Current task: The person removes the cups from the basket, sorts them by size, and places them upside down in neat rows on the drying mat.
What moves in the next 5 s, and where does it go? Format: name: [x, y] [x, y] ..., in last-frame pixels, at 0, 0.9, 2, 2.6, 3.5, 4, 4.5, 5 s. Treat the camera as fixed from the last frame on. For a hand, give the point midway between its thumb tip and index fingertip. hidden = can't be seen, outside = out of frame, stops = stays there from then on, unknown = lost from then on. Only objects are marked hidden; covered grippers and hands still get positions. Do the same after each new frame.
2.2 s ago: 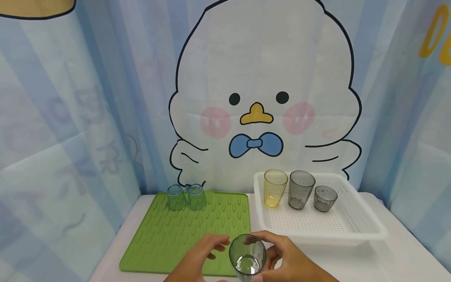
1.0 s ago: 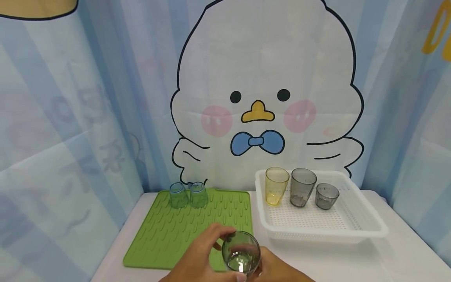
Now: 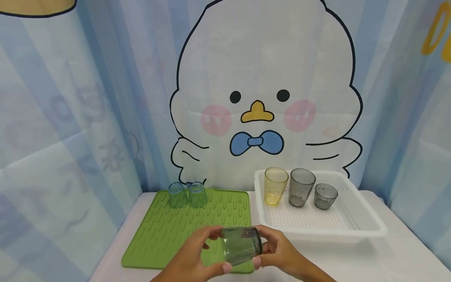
small gray glass cup: [241, 245] [230, 249] [219, 220] [217, 202] [217, 193] stops
left hand: [230, 241] [229, 251] [162, 248] [143, 253] stops
right hand: [249, 242] [235, 237] [221, 209] [217, 193] [218, 186] [218, 185] [217, 186] [220, 182]

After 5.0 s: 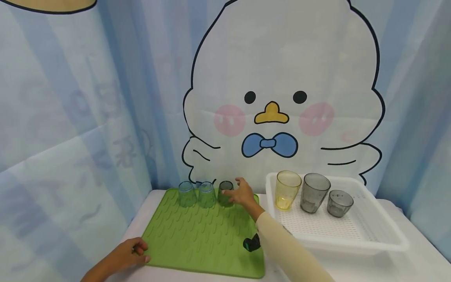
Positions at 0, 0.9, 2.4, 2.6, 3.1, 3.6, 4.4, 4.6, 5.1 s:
small gray glass cup: [340, 203] [340, 203] [340, 203] [340, 203] [338, 205] [339, 207] [342, 206] [333, 210] [300, 239]
left hand: [151, 251] [152, 254] [152, 254] [151, 254] [151, 254] [151, 254] [164, 250] [176, 249] [212, 248]
right hand: [230, 184] [269, 188] [344, 195] [343, 197] [340, 202] [340, 202] [342, 201] [334, 206] [304, 235]

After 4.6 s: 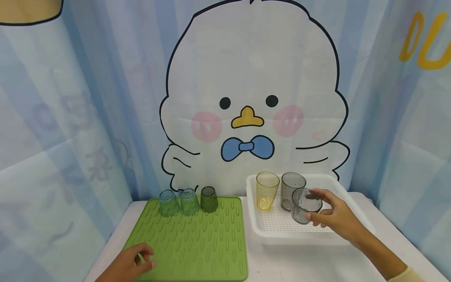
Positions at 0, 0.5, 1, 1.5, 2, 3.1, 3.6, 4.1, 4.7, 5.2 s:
small gray glass cup: [306, 205] [275, 235] [247, 261] [233, 271] [230, 271] [227, 264] [232, 264] [231, 266] [228, 266] [223, 259]
left hand: [157, 258] [192, 252] [221, 261] [230, 269] [229, 268] [224, 257] [221, 258] [224, 268] [222, 266] [207, 261]
right hand: [307, 201] [278, 231] [251, 256] [240, 266] [236, 267] [235, 270] [245, 263] [244, 255] [236, 255] [228, 245]

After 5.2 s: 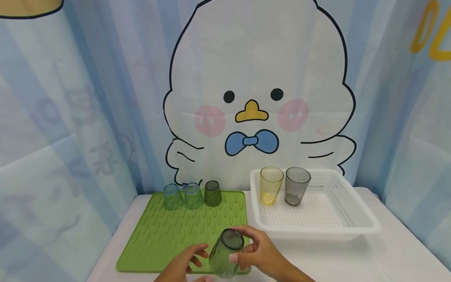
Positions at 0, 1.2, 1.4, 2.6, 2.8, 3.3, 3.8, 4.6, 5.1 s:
small gray glass cup: [227, 253] [228, 214] [230, 209] [233, 195] stops
left hand: [211, 255] [138, 257] stops
right hand: [232, 239] [228, 204] [231, 200] [235, 189] [235, 188] [236, 189] [238, 197] [231, 236] [268, 198]

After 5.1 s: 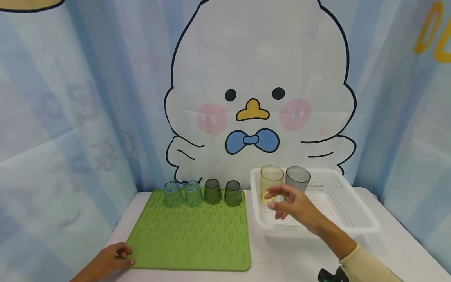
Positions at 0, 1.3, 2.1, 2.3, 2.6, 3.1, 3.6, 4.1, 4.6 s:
tall gray glass cup: [297, 183] [296, 186] [307, 184] [305, 184] [291, 196] [256, 237] [237, 253] [234, 259] [234, 259]
left hand: [138, 255] [136, 254] [140, 251] [150, 244] [173, 233] [221, 237] [238, 246] [234, 252] [232, 253]
right hand: [269, 197] [302, 176] [311, 171] [309, 171] [296, 184] [261, 228] [245, 248] [236, 255] unknown

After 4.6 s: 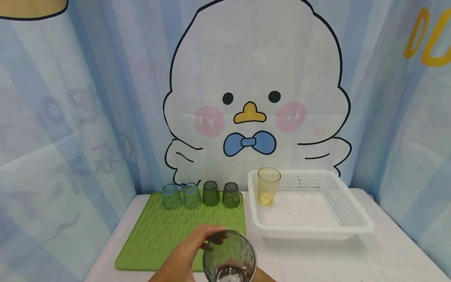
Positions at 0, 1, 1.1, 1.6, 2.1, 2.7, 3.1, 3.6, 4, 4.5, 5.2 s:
tall gray glass cup: [230, 259] [240, 252] [240, 251] [234, 252] [223, 253] [217, 249] [210, 237] [187, 218] [177, 211] [159, 207] [156, 207]
left hand: [228, 253] [214, 253] [214, 253] [216, 260] [213, 263] [160, 251] [139, 254] [134, 257] stops

